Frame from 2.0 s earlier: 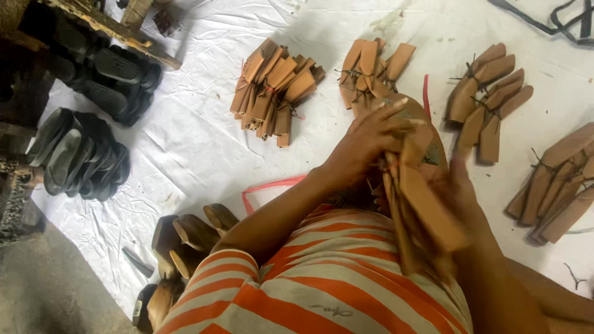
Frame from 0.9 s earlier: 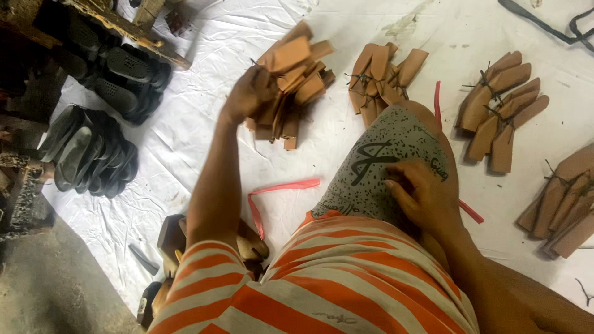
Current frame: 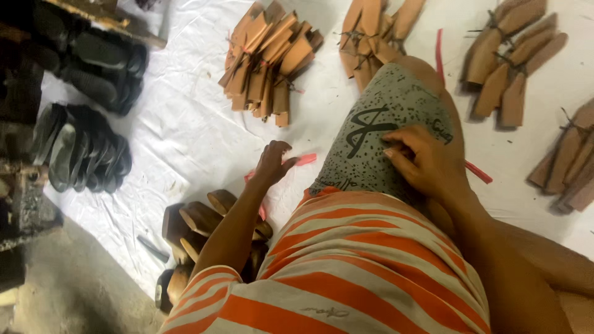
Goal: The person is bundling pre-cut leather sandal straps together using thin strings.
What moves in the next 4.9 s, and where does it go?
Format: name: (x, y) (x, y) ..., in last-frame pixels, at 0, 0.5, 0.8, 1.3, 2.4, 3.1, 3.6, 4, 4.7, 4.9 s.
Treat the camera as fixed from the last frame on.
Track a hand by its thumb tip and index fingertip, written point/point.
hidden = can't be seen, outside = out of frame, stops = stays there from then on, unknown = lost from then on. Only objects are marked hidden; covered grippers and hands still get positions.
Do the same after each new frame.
wide red plastic raffia strip: (265, 172) (369, 115) (478, 110) (519, 114) (234, 136) (262, 169) stops
thin red string: hidden hidden hidden hidden (429, 124) (436, 135) stops
left hand: (297, 162)/(290, 149) (364, 107)/(365, 107) (422, 119)/(417, 113) (432, 117)/(432, 114) (219, 120)/(214, 124) (288, 156)/(291, 145) (419, 93)/(428, 87) (483, 140)/(487, 133) (464, 146)/(463, 133) (442, 134)/(434, 122)
right hand: (389, 151)/(386, 138) (395, 141)/(397, 125) (433, 116)/(427, 110) (452, 117)/(441, 120) (453, 115)/(450, 117) (497, 174)/(504, 173) outside outside (574, 179)/outside outside

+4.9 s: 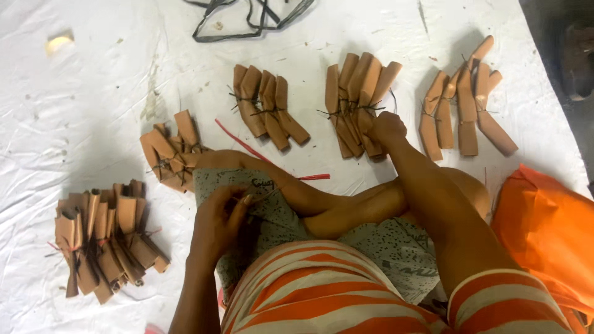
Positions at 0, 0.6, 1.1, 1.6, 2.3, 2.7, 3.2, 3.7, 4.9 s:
bundle of tan leather straps: (368, 109) (278, 123) (282, 127) (325, 102) (321, 98) (290, 108) (289, 106) (288, 116) (274, 137)
left hand: (251, 197)/(244, 191) (277, 122)/(249, 103) (272, 131)/(262, 118) (268, 98)/(256, 93) (274, 82)/(270, 78) (279, 115)/(280, 104) (279, 112)/(277, 98) (286, 115)/(259, 95) (268, 146)/(261, 140)
right hand: (372, 126)/(381, 128) (292, 165)/(296, 149) (286, 167)/(278, 150) (315, 114)/(321, 117) (318, 114)/(320, 105) (300, 137)/(300, 116) (297, 131)/(296, 110) (291, 140)/(289, 123) (281, 154)/(273, 147)

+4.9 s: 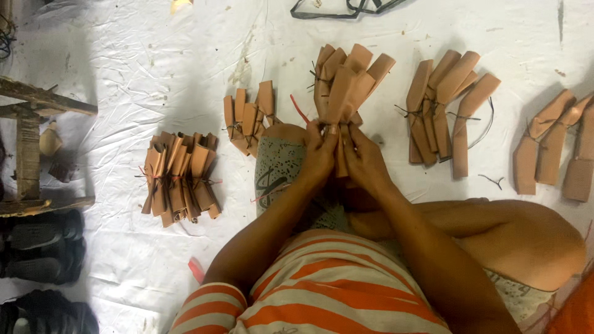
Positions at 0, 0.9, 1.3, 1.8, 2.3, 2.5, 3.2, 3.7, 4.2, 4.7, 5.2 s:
thin red string: (272, 191) (272, 191) (272, 191) (272, 191) (266, 190) (270, 189) (275, 201) (256, 172) (290, 179) (279, 170) (293, 178)
bundle of tan leather straps: (342, 119) (294, 188) (292, 209) (291, 216) (224, 183) (243, 182) (267, 189) (255, 167) (287, 179) (278, 168) (291, 183)
left hand: (333, 124)/(328, 118) (283, 196)/(290, 161) (300, 236)/(278, 191) (299, 233)/(283, 202) (227, 197)/(222, 194) (251, 200)/(250, 196) (261, 198)/(261, 189) (246, 187)/(241, 172) (278, 182)/(280, 175) (275, 184)/(274, 175) (282, 187)/(285, 177)
right hand: (343, 135)/(337, 127) (324, 242)/(327, 237) (303, 221)/(291, 185) (295, 223)/(282, 200) (278, 187)/(281, 177) (279, 185)/(284, 183) (291, 199)/(296, 198) (281, 202)/(278, 203) (290, 178)/(292, 176) (281, 178)/(274, 177) (293, 174)/(293, 173)

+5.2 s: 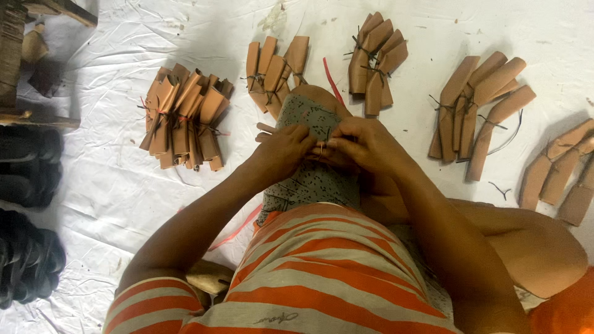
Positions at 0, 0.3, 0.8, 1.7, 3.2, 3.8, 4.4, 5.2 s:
thin red string: (321, 147) (318, 159) (324, 153) (321, 147) (318, 156) (320, 150) (324, 145) (323, 151)
bundle of tan leather straps: (320, 151) (315, 165) (324, 156) (323, 143) (320, 154) stops
left hand: (306, 154)/(310, 144) (302, 152)/(299, 148) (315, 152)/(316, 145) (320, 155)/(323, 155) (314, 152)/(317, 155) (318, 152)/(318, 150) (317, 151)/(318, 151) (304, 155)/(303, 159)
right hand: (330, 142)/(329, 141) (323, 144)/(321, 146) (328, 144)/(328, 147) (329, 138)/(327, 147) (331, 146)/(326, 146) (328, 149)/(332, 154) (336, 133)/(338, 142) (339, 131)/(339, 142)

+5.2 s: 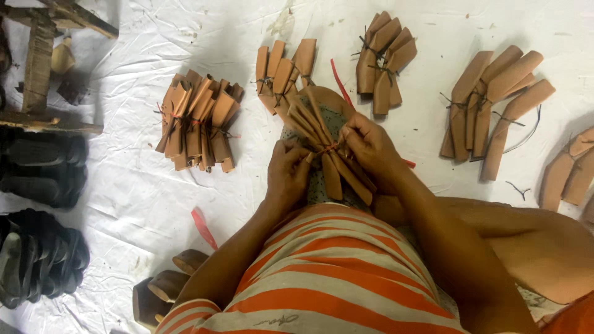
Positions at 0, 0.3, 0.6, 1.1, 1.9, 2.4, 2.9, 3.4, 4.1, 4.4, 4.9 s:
thin red string: (329, 148) (321, 148) (312, 152) (314, 147) (316, 141) (313, 144) (314, 145) (317, 148) stops
bundle of tan leather straps: (327, 148) (321, 148) (314, 151) (314, 144) (314, 143) (313, 144) (312, 145) (315, 148) stops
left hand: (310, 154)/(309, 157) (303, 149)/(308, 153) (297, 140)/(297, 145) (313, 145)/(319, 147) (310, 146)/(314, 148) (310, 148)/(312, 151) (313, 149)/(309, 151) (316, 146)/(319, 149) (314, 147)/(312, 148) (312, 146)/(313, 149) (314, 154)/(317, 154)
right hand: (344, 128)/(344, 139) (339, 136)/(340, 147) (326, 155)/(331, 159) (316, 161)/(323, 166) (322, 145)/(317, 144) (319, 145)/(319, 144) (315, 150)/(322, 152) (325, 144)/(322, 141) (323, 152)/(321, 152) (324, 148)/(324, 147) (323, 145)/(321, 144)

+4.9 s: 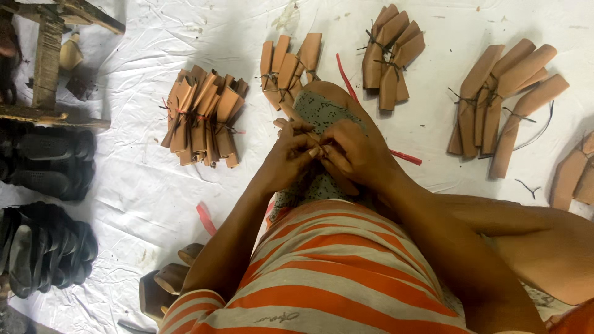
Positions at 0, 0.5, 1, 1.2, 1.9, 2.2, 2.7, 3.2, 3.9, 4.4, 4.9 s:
wide red plastic raffia strip: (207, 221) (207, 221) (207, 221) (207, 221) (207, 221) (207, 221) (207, 221) (207, 221) (207, 221) (207, 221) (223, 235)
thin red string: (319, 147) (323, 147) (330, 149) (329, 150) (323, 141) (313, 143) (295, 148) hidden hidden hidden hidden
bundle of tan leather straps: (318, 148) (319, 149) (323, 150) (322, 152) (322, 142) (316, 142) (296, 140) (236, 123) (227, 113) (230, 123) (230, 123)
left hand: (317, 151)/(320, 152) (319, 147)/(322, 148) (312, 154)/(314, 159) (314, 160)/(314, 164) (317, 152)/(318, 118) (311, 158)/(317, 133) (277, 148)/(278, 135) (245, 139)/(230, 146) (238, 118)/(229, 110) (256, 177)/(253, 170) (260, 218)/(259, 208)
right hand: (325, 143)/(323, 141) (319, 153)/(328, 144) (347, 135)/(349, 137) (345, 134)/(348, 138) (333, 151)/(323, 130) (335, 169)/(322, 138) (336, 149)/(353, 94) (349, 141)/(358, 100) (351, 150)/(354, 115) (468, 105)/(463, 81) (397, 126)/(413, 122)

